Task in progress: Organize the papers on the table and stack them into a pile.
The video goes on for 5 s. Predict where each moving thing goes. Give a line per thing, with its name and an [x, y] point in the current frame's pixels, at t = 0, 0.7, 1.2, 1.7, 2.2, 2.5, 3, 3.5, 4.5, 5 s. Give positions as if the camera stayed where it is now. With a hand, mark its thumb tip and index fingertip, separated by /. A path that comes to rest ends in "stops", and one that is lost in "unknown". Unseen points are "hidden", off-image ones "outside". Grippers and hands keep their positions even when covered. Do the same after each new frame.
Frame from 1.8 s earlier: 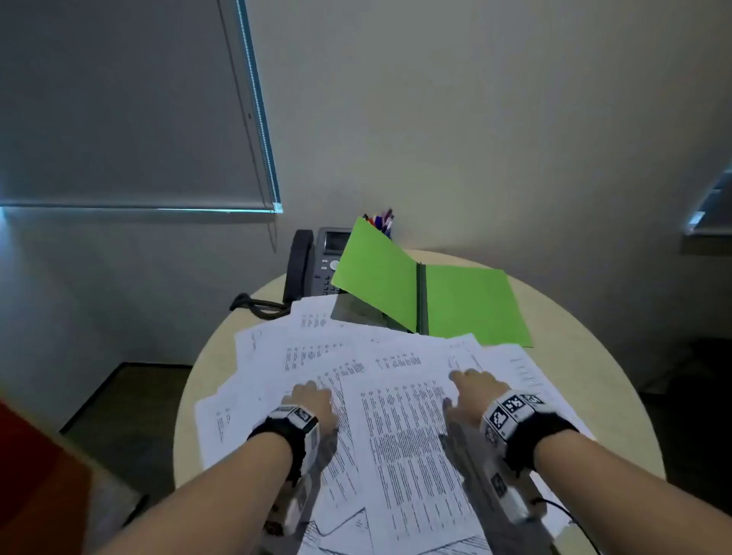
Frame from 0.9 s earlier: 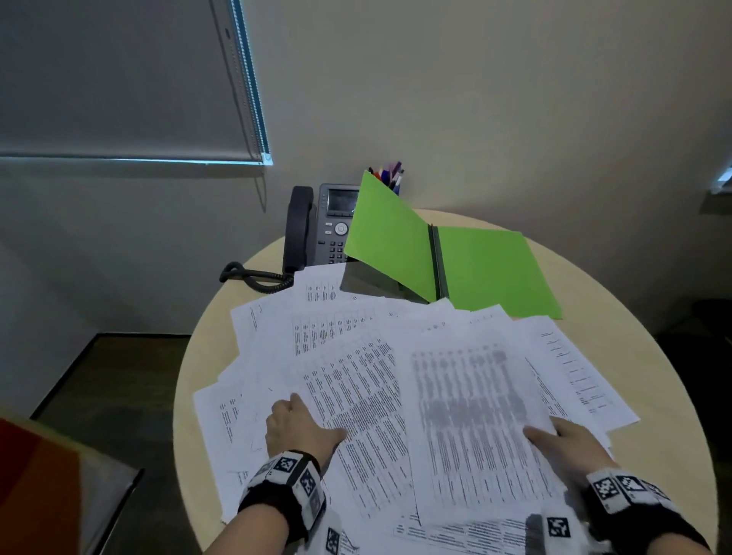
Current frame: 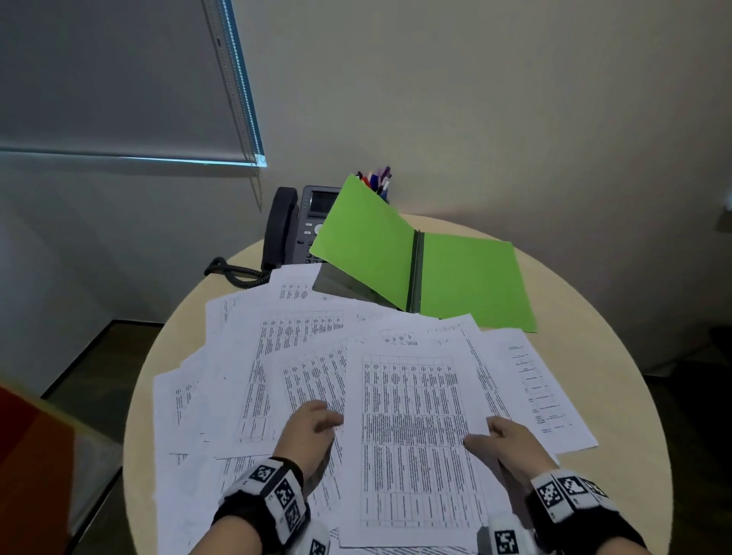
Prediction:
stack of printed papers: [412, 433] [449, 450] [433, 467] [418, 463] [379, 443] [367, 432] [335, 429] [352, 425] [379, 429] [362, 438]
pair of printed sheets: hidden hidden hidden hidden hidden [475, 405] [476, 413] [520, 377] [476, 368] [484, 332]
left hand: [328, 429]/[344, 419] [314, 430]/[293, 396] [333, 428]/[301, 403] [358, 450]/[337, 435] [318, 435]/[315, 427] [307, 433]/[301, 418] [278, 437]/[269, 416] [298, 437]/[292, 419] [333, 444]/[322, 433] [323, 435]/[314, 428]
right hand: [471, 441]/[479, 440] [500, 450]/[508, 452] [474, 455]/[484, 430] [471, 443]/[483, 435] [494, 446]/[518, 425] [483, 439]/[502, 422] [526, 420]/[524, 421] [585, 372]/[577, 362] [507, 405]/[498, 414] [541, 340]/[522, 336]

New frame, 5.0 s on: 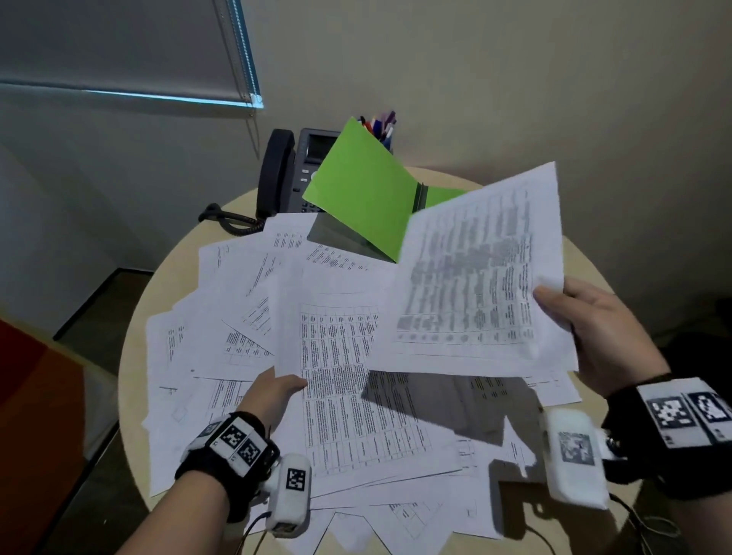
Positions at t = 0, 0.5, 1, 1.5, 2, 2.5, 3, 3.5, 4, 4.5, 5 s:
stack of printed papers: [349, 383] [367, 371] [367, 371] [359, 345] [357, 365] [360, 361] [369, 373] [349, 387] [380, 398] [427, 393] [458, 376]
printed sheet: hidden hidden [471, 401] [491, 346] [527, 245] [403, 345] hidden hidden hidden hidden hidden
left hand: [310, 378]/[302, 372] [315, 387]/[307, 374] [311, 384]/[303, 369] [307, 369]/[304, 368] [309, 379]/[306, 374] [328, 372]/[316, 365] [335, 379]/[320, 360] [318, 377]/[307, 359] [343, 379]/[334, 365] [313, 373]/[306, 334] [314, 371]/[321, 347]
right hand: [532, 291]/[513, 285] [446, 373]/[455, 379] [472, 391]/[482, 401] [516, 325]/[514, 331] [625, 258]/[622, 257] [455, 400]/[478, 400] [435, 407]/[451, 369] [460, 384]/[502, 351] [439, 397]/[438, 394] [477, 408]/[471, 394] [494, 392]/[496, 383]

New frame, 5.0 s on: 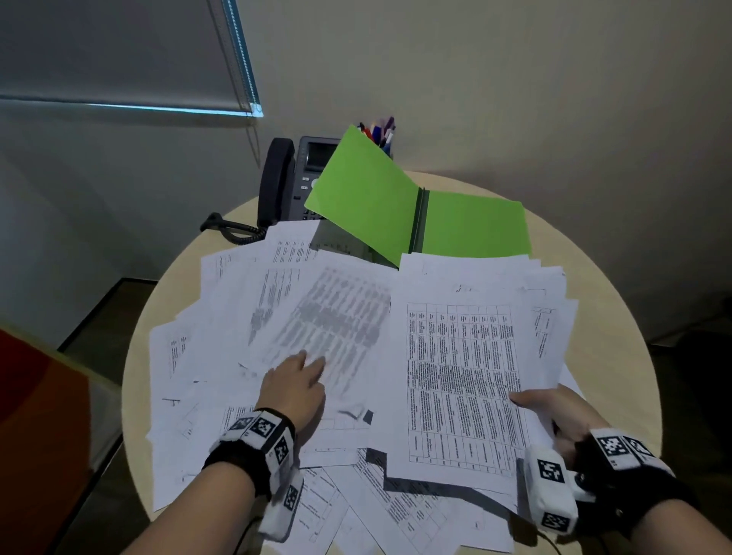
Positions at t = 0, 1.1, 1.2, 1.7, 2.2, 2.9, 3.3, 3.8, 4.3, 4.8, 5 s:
stack of printed papers: [463, 383] [424, 388] [419, 387] [401, 390] [357, 387] [345, 382] [345, 383] [341, 378] [355, 380] [371, 380] [364, 378]
pair of printed sheets: hidden hidden hidden hidden [476, 359] [452, 368] [450, 370] [469, 399] [542, 293] [413, 363] hidden
left hand: [317, 381]/[324, 356] [307, 369]/[282, 350] [315, 376]/[298, 358] [357, 386]/[342, 376] [302, 399]/[294, 391] [294, 399]/[287, 395] [294, 398]/[284, 397] [295, 390]/[266, 391] [306, 394]/[271, 390] [327, 388]/[310, 387] [329, 399]/[299, 391]
right hand: [501, 400]/[502, 389] [472, 395]/[470, 384] [466, 395]/[465, 382] [451, 402]/[452, 393] [437, 406]/[447, 410] [444, 409]/[484, 372] [458, 402]/[482, 350] [507, 386]/[508, 382] [617, 306]/[614, 306] [475, 368]/[468, 394] [461, 375]/[454, 388]

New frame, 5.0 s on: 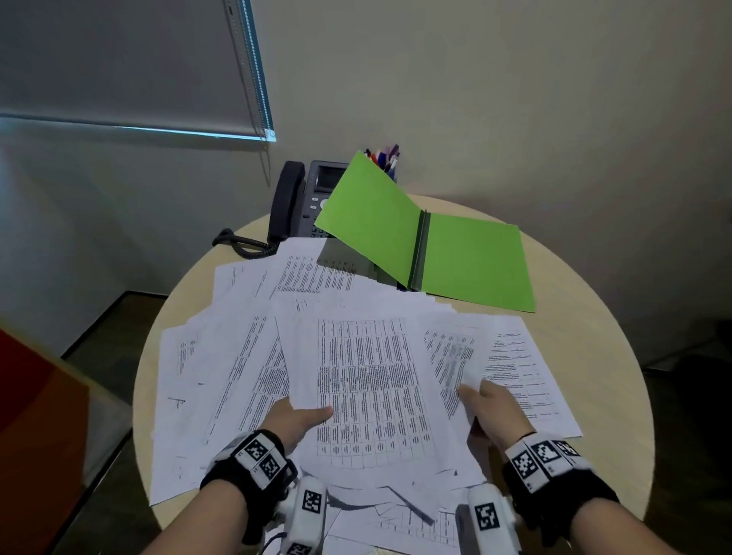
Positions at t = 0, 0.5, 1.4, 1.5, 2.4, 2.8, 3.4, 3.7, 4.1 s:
stack of printed papers: [368, 387] [365, 390] [388, 324] [381, 291] [392, 306] [393, 318] [407, 327] [408, 331] [405, 336]
left hand: [335, 406]/[304, 400] [339, 391]/[306, 397] [339, 354]/[329, 338] [339, 326]/[319, 314] [358, 304]/[336, 276] [352, 312]/[339, 285] [370, 330]/[354, 296] [367, 332]/[354, 296] [368, 332]/[362, 307]
right hand: [461, 385]/[455, 398] [495, 382]/[499, 372] [450, 339]/[444, 322] [452, 315]/[458, 305] [436, 308]/[446, 291] [469, 266]/[460, 263] [522, 236]/[481, 272] [493, 214]/[493, 239] [540, 276]/[512, 258]

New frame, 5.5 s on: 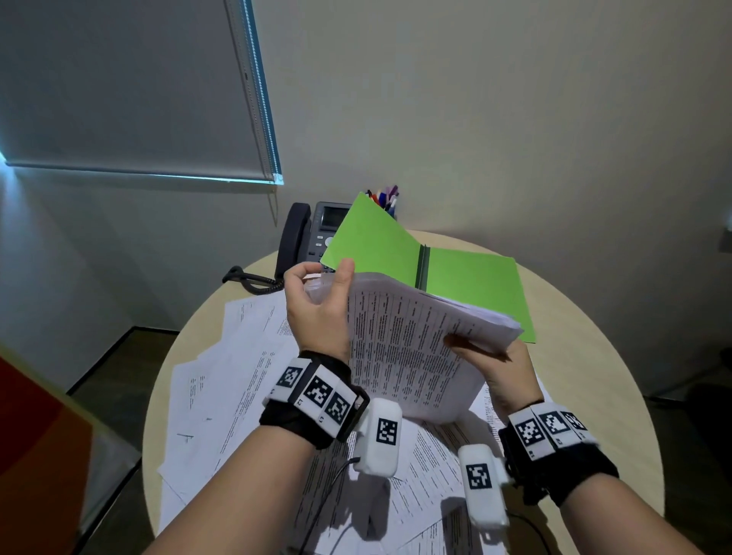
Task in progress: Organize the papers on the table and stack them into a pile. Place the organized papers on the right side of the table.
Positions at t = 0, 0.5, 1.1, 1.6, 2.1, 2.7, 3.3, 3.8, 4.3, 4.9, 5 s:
stack of printed papers: [406, 343] [410, 347] [420, 338] [413, 323] [517, 366] [547, 385] [488, 374] stops
loose bundle of printed papers: [254, 400] [254, 400] [254, 400] [254, 400] [254, 400] [254, 400] [287, 432] [225, 393] [208, 379] [202, 347] [203, 345]
printed sheet: hidden hidden hidden hidden [406, 356] [406, 356] [395, 380] [395, 370] [425, 344] hidden hidden
left hand: [345, 259]/[326, 267] [367, 318]/[348, 300] [375, 358]/[368, 341] [367, 386]/[367, 377] [460, 407]/[456, 400] [446, 408]/[442, 393] [279, 445]/[231, 409] [238, 407]/[236, 407] [255, 389]/[252, 379] [268, 386]/[250, 369] [270, 396]/[269, 378]
right hand: [447, 349]/[455, 325] [452, 333]/[455, 325] [462, 371]/[454, 363] [461, 385]/[447, 372] [582, 431]/[571, 418] [583, 435]/[588, 412] [399, 449]/[412, 427] [441, 439]/[434, 442] [488, 421]/[486, 422] [375, 432]/[381, 425] [366, 432]/[375, 417]

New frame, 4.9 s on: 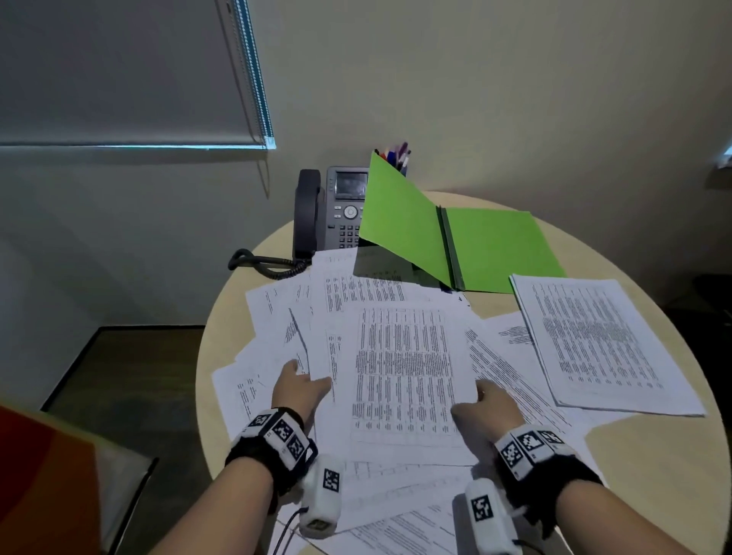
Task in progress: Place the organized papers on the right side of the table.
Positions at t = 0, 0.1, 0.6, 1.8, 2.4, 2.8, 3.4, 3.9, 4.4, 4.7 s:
loose bundle of printed papers: [395, 372] [394, 371] [391, 366] [350, 405] [338, 418] [377, 397] [354, 392] [366, 401] [400, 431] [377, 428]
printed sheet: [503, 366] [503, 366] [503, 366] [515, 336] [421, 391] hidden hidden hidden hidden hidden
pair of printed sheets: hidden hidden hidden hidden [496, 356] [470, 370] [460, 387] [482, 308] hidden hidden
left hand: [333, 379]/[300, 363] [337, 389]/[327, 370] [344, 367]/[340, 358] [291, 414]/[290, 398] [326, 397]/[310, 385] [316, 418]/[306, 402] [292, 420]/[285, 411] [315, 416]/[307, 398] [355, 426]/[340, 410] [319, 411]/[310, 399]
right hand: [461, 409]/[464, 401] [451, 410]/[454, 393] [443, 416]/[438, 387] [598, 331]/[589, 324] [500, 404]/[509, 405] [470, 420]/[491, 392] [481, 423]/[509, 398] [531, 331]/[555, 302] [445, 429]/[474, 415] [506, 446]/[549, 419]

